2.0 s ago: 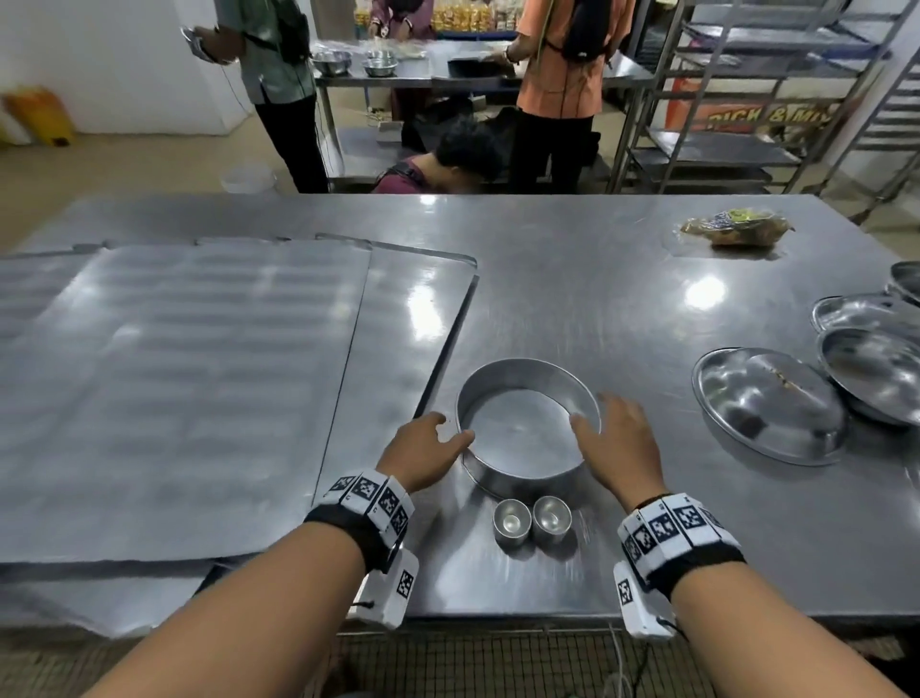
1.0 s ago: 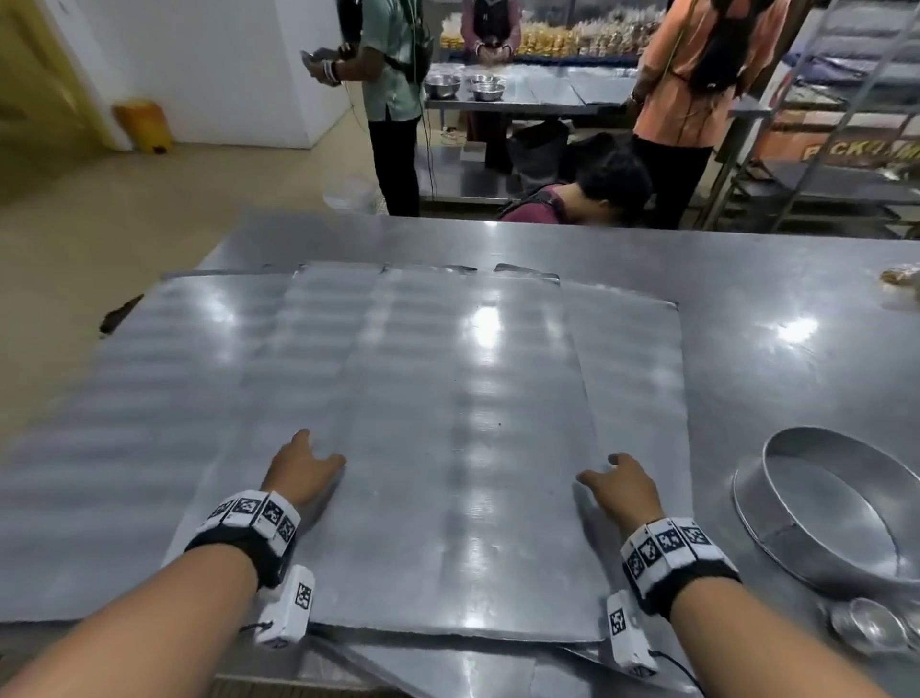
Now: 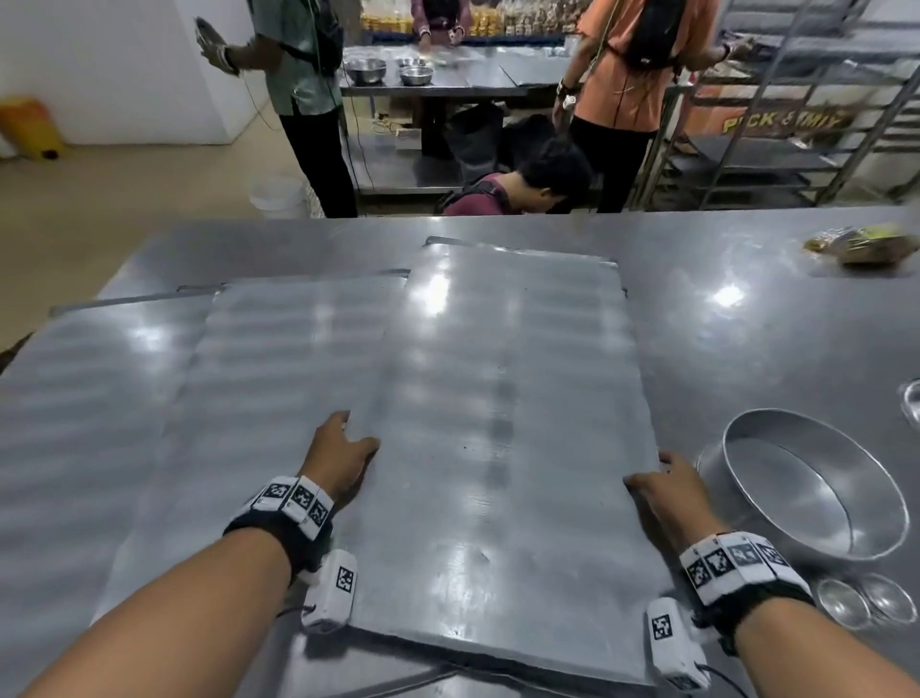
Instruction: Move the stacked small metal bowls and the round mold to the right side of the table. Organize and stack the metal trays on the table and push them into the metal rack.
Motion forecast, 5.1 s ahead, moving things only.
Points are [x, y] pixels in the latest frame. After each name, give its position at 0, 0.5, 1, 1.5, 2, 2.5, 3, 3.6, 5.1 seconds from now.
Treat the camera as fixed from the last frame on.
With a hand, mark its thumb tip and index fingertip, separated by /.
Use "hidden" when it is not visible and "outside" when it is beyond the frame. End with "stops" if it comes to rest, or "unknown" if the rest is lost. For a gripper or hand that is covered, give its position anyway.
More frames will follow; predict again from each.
flat metal baking tray: [506, 429] [513, 424] [514, 427] [509, 428] [501, 444] [503, 461] [508, 447] [523, 463] outside
flat metal baking tray: [598, 393] [598, 393] [598, 393] [598, 393] [479, 638] [494, 642] [490, 634] [503, 639] outside
left hand: [375, 443]/[364, 422] [392, 446]/[381, 435] [375, 458]/[365, 466] [362, 480]/[342, 496] [412, 675]/[400, 626] [414, 625]/[401, 587] [354, 540]/[328, 512] [372, 507]/[356, 492] unknown
right hand: [626, 488]/[638, 464] [626, 481]/[638, 471] [633, 511]/[636, 487] [637, 545]/[640, 522] outside/[540, 654] [532, 648]/[553, 620] [634, 589]/[647, 581] [680, 598]/[691, 590] [310, 465]/[331, 444]

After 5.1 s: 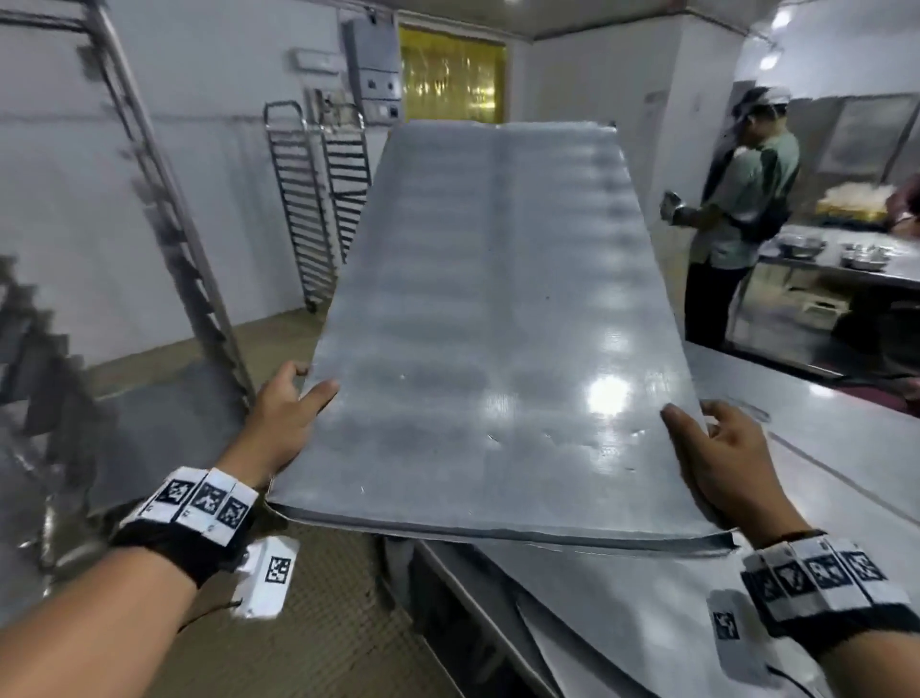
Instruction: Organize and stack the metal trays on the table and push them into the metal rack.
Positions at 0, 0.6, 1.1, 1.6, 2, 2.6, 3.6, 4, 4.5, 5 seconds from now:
flat metal baking tray: [500, 317] [165, 308] [84, 383] [56, 342] [47, 334] [73, 296] [63, 283] [38, 272] [45, 254] [55, 242]
flat metal baking tray: [500, 538] [245, 482] [178, 528] [138, 467] [124, 458] [139, 399] hidden hidden hidden hidden
left hand: [336, 378]/[324, 377] outside outside outside outside outside outside [55, 356]/[60, 330] [48, 327]/[51, 321] [45, 297]/[51, 307]
right hand: [667, 403]/[670, 414] [341, 327]/[359, 342] [261, 372]/[286, 379] [213, 340]/[238, 345] [188, 338]/[212, 345] [184, 309]/[210, 313] [179, 296]/[200, 297] [110, 345]/[103, 323] [97, 310]/[107, 312] [103, 294]/[98, 295]

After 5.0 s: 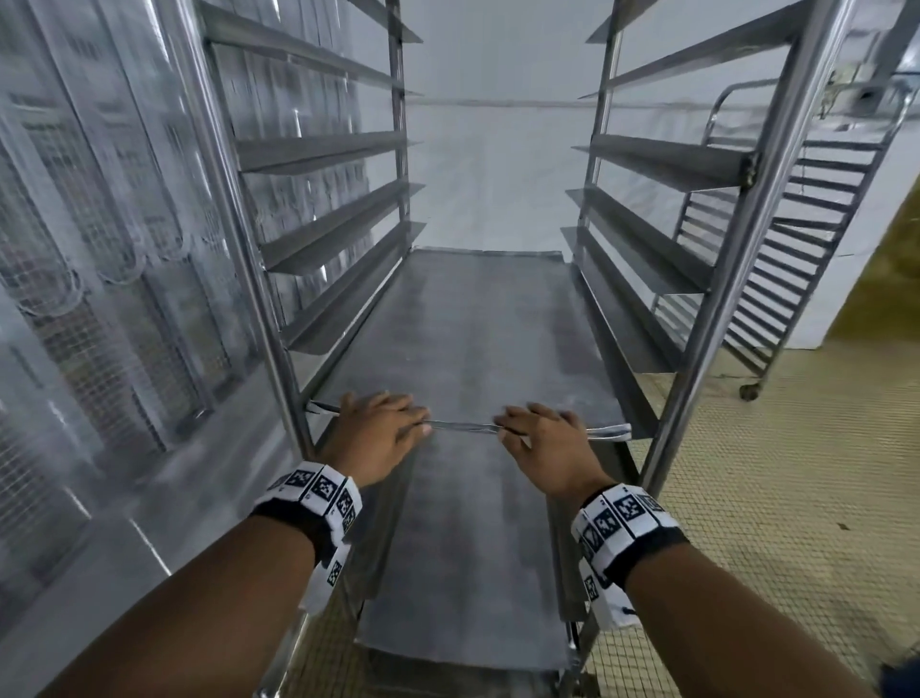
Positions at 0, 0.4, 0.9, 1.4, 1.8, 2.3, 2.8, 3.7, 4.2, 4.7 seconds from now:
left hand: [427, 425]/[429, 413] [437, 426]/[427, 404] [691, 670]/[685, 649] unknown
right hand: [501, 429]/[492, 416] [510, 438]/[506, 414] outside unknown

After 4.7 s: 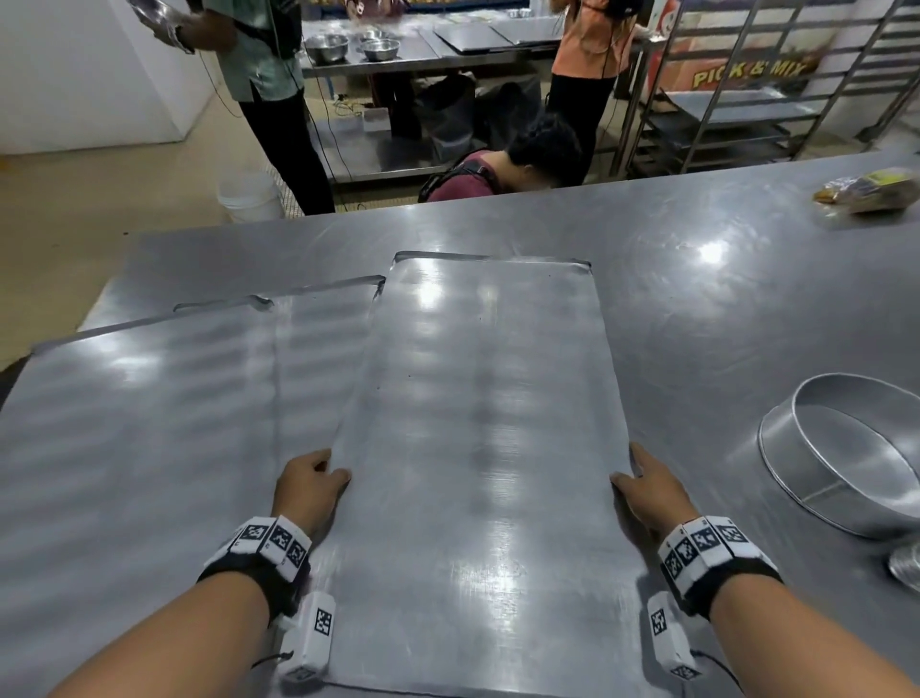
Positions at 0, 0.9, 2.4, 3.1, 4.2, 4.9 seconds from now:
flat metal baking tray: [489, 453] [477, 469] [488, 594] [590, 675] [562, 679] hidden
flat metal baking tray: [541, 403] [541, 403] outside outside outside outside
left hand: [347, 476]/[350, 474] [379, 532]/[375, 492] [317, 691]/[308, 660] outside outside unknown
right hand: [615, 475]/[616, 450] [601, 505]/[611, 491] [668, 685]/[685, 645] [774, 671]/outside [740, 639]/[735, 614] outside

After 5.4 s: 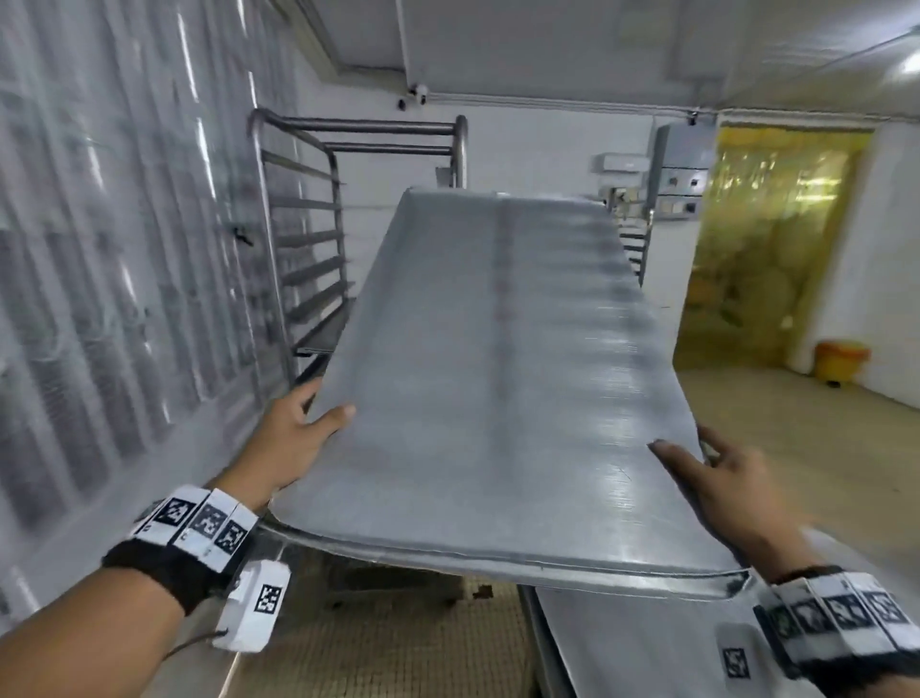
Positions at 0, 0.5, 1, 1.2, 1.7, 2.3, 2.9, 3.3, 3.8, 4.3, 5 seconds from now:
flat metal baking tray: [503, 374] [374, 509] [324, 483] [318, 464] [335, 448] [362, 418] [365, 396] [367, 390] [369, 388] [362, 373] [362, 377]
flat metal baking tray: [503, 571] outside [313, 629] [300, 597] [321, 564] [360, 508] [358, 460] [359, 448] [362, 442] hidden hidden
left hand: [351, 407]/[353, 382] [217, 563]/[218, 551] [197, 528]/[199, 521] [204, 505]/[205, 498] [244, 488]/[242, 486] [285, 447]/[270, 445] [303, 411]/[303, 407] [310, 399]/[306, 397] [313, 390]/[306, 396] [347, 421]/[350, 409] [332, 421]/[332, 418]
right hand: [658, 444]/[659, 431] [515, 548]/[519, 546] [435, 515]/[455, 527] [426, 502]/[439, 511] [428, 476]/[443, 493] [432, 436]/[443, 445] [428, 405]/[438, 413] [427, 395]/[440, 403] [426, 390]/[446, 399] [371, 408]/[388, 408] [392, 420]/[402, 423]

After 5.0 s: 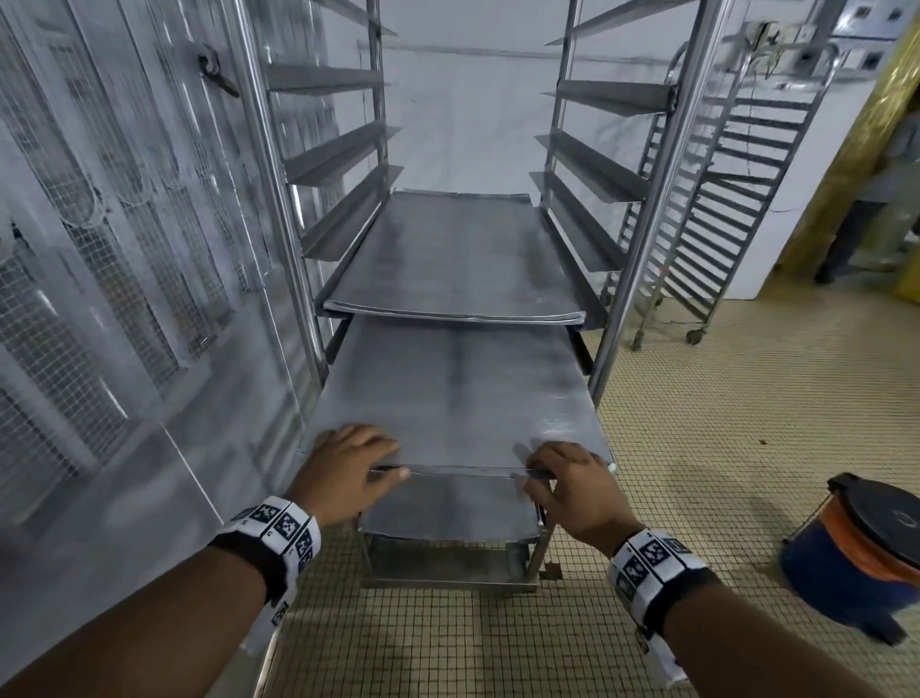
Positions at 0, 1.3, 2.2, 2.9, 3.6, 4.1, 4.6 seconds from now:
flat metal baking tray: [457, 381] [455, 343] [433, 346] hidden hidden hidden hidden
left hand: [406, 473]/[398, 445] [404, 385]/[400, 384] [543, 457]/[532, 462] outside outside outside outside
right hand: [520, 479]/[527, 469] [522, 385]/[519, 378] [619, 495]/[631, 515] outside unknown

